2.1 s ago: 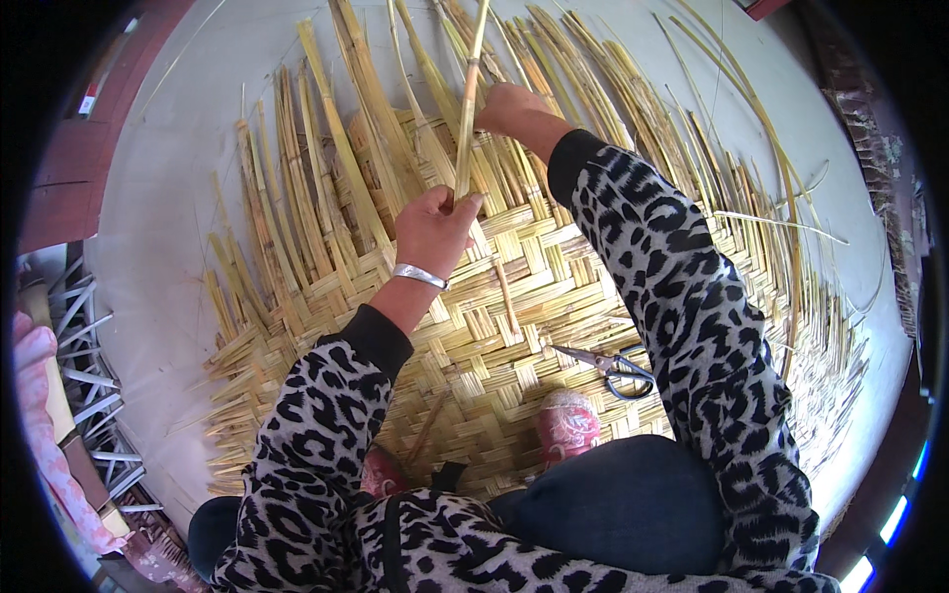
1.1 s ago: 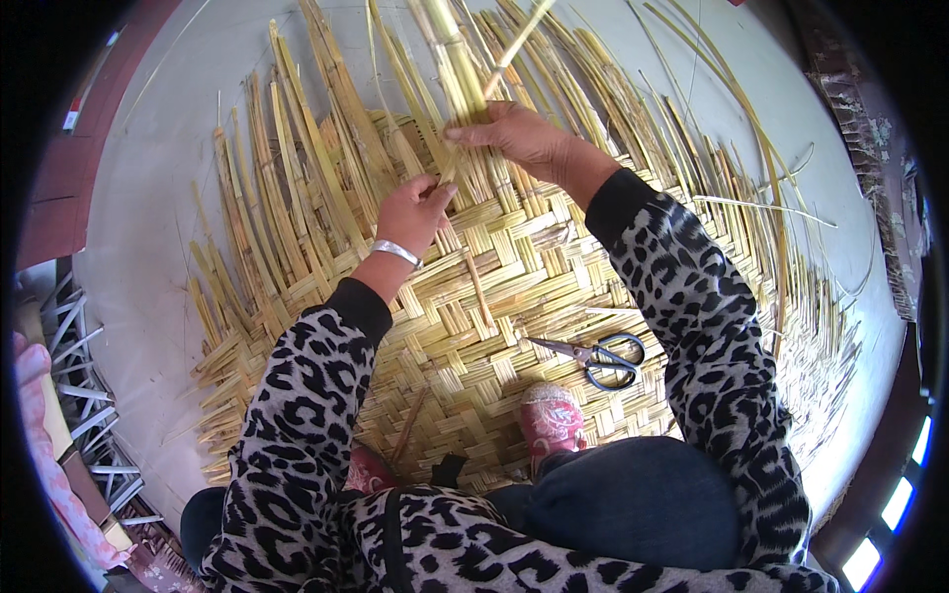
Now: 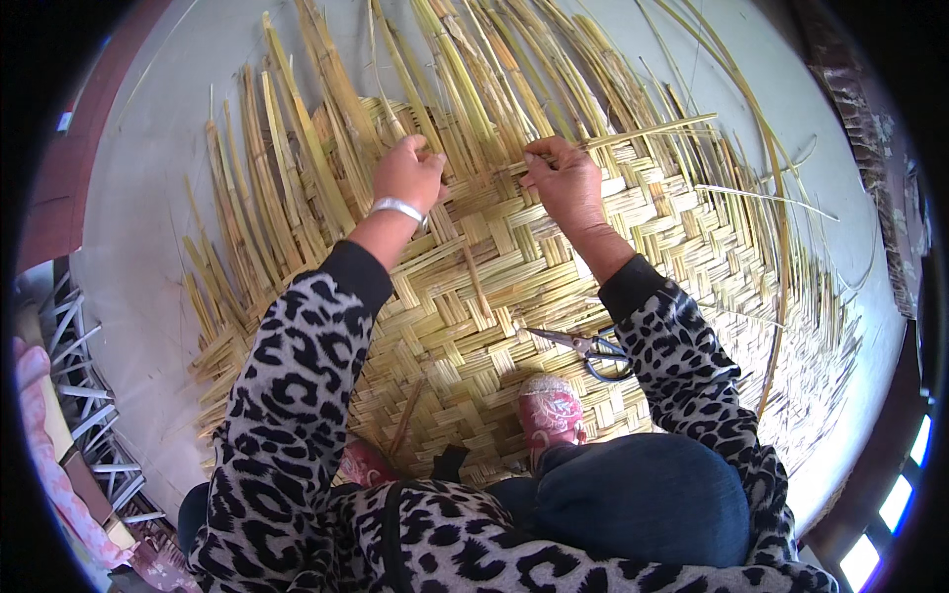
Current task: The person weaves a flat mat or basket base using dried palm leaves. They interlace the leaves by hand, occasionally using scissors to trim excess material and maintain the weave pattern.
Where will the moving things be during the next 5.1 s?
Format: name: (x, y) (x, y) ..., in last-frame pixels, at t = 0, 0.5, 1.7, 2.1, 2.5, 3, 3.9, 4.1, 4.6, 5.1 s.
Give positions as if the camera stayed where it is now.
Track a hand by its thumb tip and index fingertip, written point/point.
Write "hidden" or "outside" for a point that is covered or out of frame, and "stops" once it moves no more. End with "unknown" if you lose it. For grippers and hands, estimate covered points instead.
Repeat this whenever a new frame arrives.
split-ended yellow weaving strip: (593, 144) (597, 146) (602, 145) (604, 129) (529, 88) (496, 100) (608, 143) (614, 142) (609, 143) (602, 144)
left hand: (440, 157)/(427, 147) (433, 158)/(423, 163) (489, 178)/(487, 161) (555, 159)/(534, 157) (532, 143)/(518, 152) (524, 137)/(519, 149) (554, 159)/(536, 150) (577, 123)/(558, 127) (564, 125)/(548, 126) (573, 123)/(560, 117)
right hand: (527, 155)/(527, 151) (529, 158)/(529, 155) (559, 153)/(549, 145) (624, 136)/(616, 134) (553, 113)/(558, 104) (548, 111)/(558, 114) (610, 139)/(609, 133) stops

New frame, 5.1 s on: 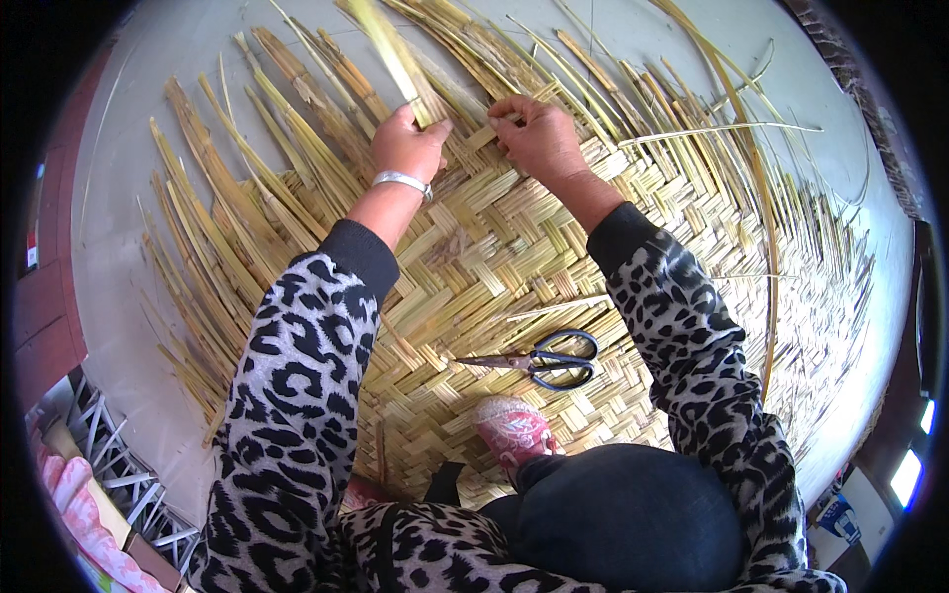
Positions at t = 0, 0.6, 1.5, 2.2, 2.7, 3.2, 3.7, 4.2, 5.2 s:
split-ended yellow weaving strip: (492, 132) (506, 123) (452, 96) (450, 89) (461, 82) (463, 90) hidden hidden hidden
left hand: (450, 122)/(437, 119) (491, 136)/(487, 115) (471, 112)/(474, 116) (475, 109)/(470, 108) (477, 114)/(461, 100) (486, 103)/(470, 98) (486, 145)/(477, 121) (503, 182)/(490, 140) (469, 288)/(469, 308)
right hand: (493, 122)/(493, 120) (526, 117)/(513, 106) (482, 56)/(474, 65) (482, 103)/(480, 87) (481, 95)/(485, 78) (483, 101)/(488, 73) (490, 96)/(500, 78) (520, 96)/(522, 56) (501, 325)/(496, 310)

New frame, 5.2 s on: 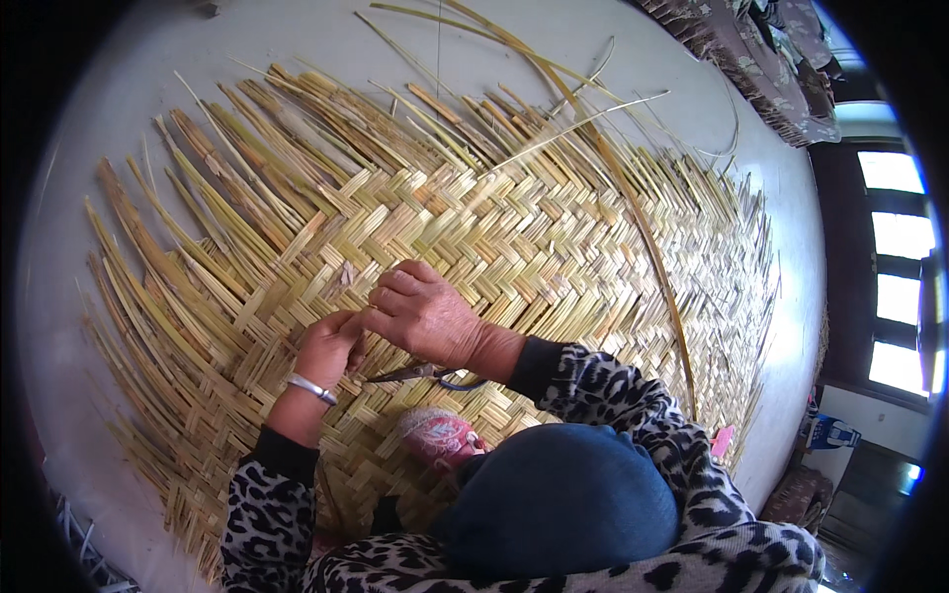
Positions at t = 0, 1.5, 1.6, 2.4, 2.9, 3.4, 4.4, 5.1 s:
long cream leaf strip: (571, 127) (589, 124) (590, 123) (375, 231) (331, 294) (324, 281) (261, 355) (263, 351)
left hand: (363, 310)/(367, 329) (342, 367)/(341, 368) (342, 368)/(341, 370) (356, 357)/(365, 359) (351, 363)/(361, 365) (352, 365)/(351, 367) (297, 340)/(298, 351) (311, 349)/(306, 350)
right hand: (392, 330)/(384, 316) (502, 143)/(515, 164) (503, 146)/(517, 167) (361, 330)/(360, 336) (353, 323)/(355, 330) (349, 341)/(346, 339) (339, 379)/(338, 382) (342, 371)/(352, 370)

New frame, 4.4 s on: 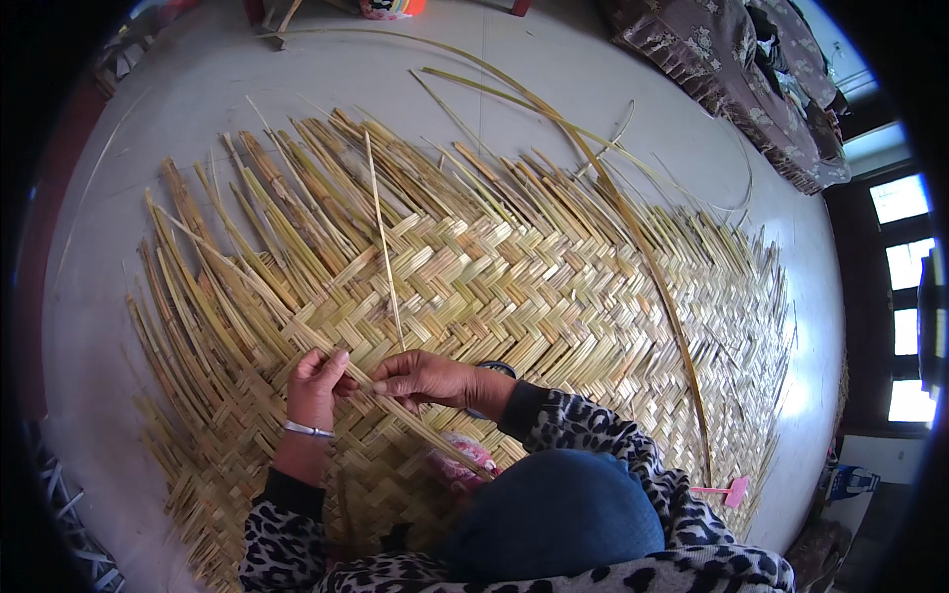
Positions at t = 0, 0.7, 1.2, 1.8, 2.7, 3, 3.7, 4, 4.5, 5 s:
long cream leaf strip: (319, 344) (316, 346) (218, 316) (298, 325) (314, 328) (314, 324) (352, 335) (353, 334) (348, 335) (337, 337)
left hand: (342, 351)/(340, 362) (351, 364)/(346, 365) (341, 350)/(336, 353) (318, 330)/(325, 338) (336, 335)/(341, 340) (339, 338)/(348, 334) (360, 341)/(367, 339) (357, 342)/(372, 338) (354, 344)/(367, 338) (326, 332)/(336, 325)
right hand: (376, 389)/(374, 393) (378, 386)/(386, 387) (382, 377)/(390, 376) (400, 362)/(402, 372) (386, 363)/(384, 377) (393, 360)/(392, 378) (387, 356)/(383, 366) (396, 353)/(388, 361) (395, 355)/(390, 364) (389, 358)/(386, 362)

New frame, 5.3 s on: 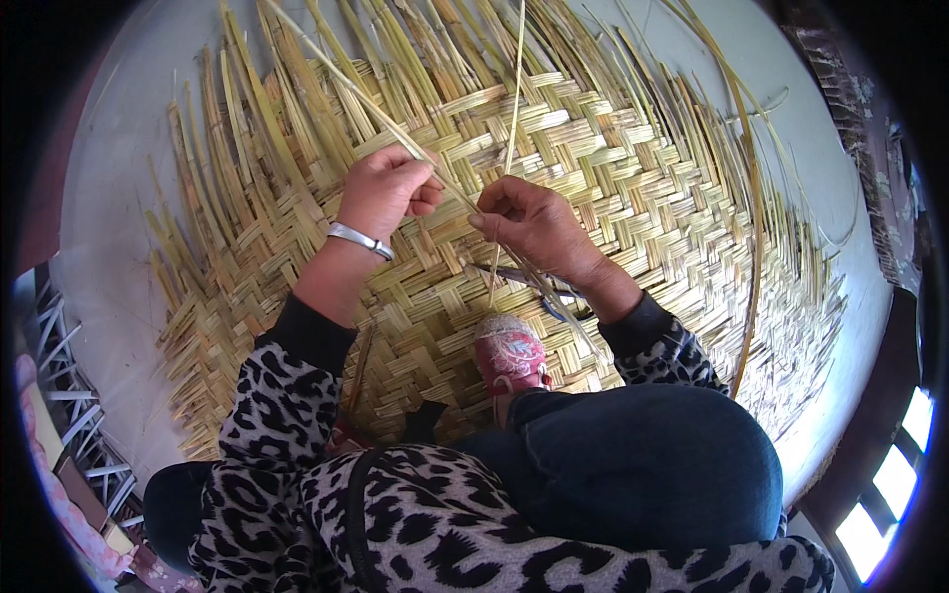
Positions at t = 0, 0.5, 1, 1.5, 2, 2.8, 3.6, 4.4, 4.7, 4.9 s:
long cream leaf strip: (434, 169) (458, 179) (456, 171) (442, 173) (397, 152) (356, 170) (449, 201) (537, 138) (510, 187) (507, 205)
left hand: (428, 158)/(432, 164) (445, 169)/(463, 166) (458, 188)/(473, 186) (460, 181)/(447, 190) (450, 181)/(441, 180) (252, 167)/(250, 169) (442, 208)/(433, 208) (452, 198)/(438, 197) (438, 228)/(425, 224) (441, 236)/(429, 231)
right hand: (476, 220)/(481, 209) (504, 211)/(492, 220) (497, 206)/(483, 215) (483, 209)/(479, 213) (473, 224)/(483, 228) (511, 211)/(518, 212) (481, 210)/(477, 190) (614, 100)/(598, 110) (693, 72)/(703, 74) (703, 71)/(723, 56)

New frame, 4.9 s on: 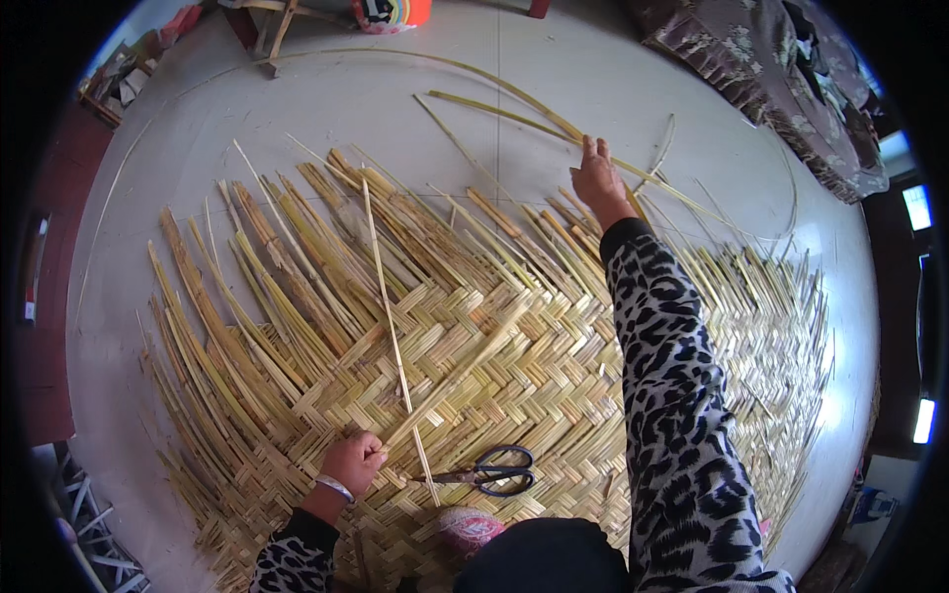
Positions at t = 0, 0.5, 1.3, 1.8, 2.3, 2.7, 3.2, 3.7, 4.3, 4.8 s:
long cream leaf strip: (452, 378) (470, 391) (539, 378) (412, 437) (412, 437) (412, 437) (433, 411) (419, 428) (400, 429) (403, 418)
long yellow-green leaf strip: (581, 144) (581, 158) (536, 348) (358, 389) (309, 453) (310, 487) (372, 460) (374, 483) (364, 484) (349, 444)
left hand: (384, 456)/(374, 453) (388, 457)/(377, 453) (424, 432)/(414, 408) (112, 461)/(109, 448) unknown
right hand: (574, 171)/(589, 139) (584, 159)/(581, 152) (416, 425)/(406, 415) (482, 360)/(474, 367) (456, 364)/(450, 365) (379, 418)/(369, 418) (442, 418)/(436, 420) (437, 413)/(427, 416) (397, 436)/(393, 437) (392, 425)/(393, 434)

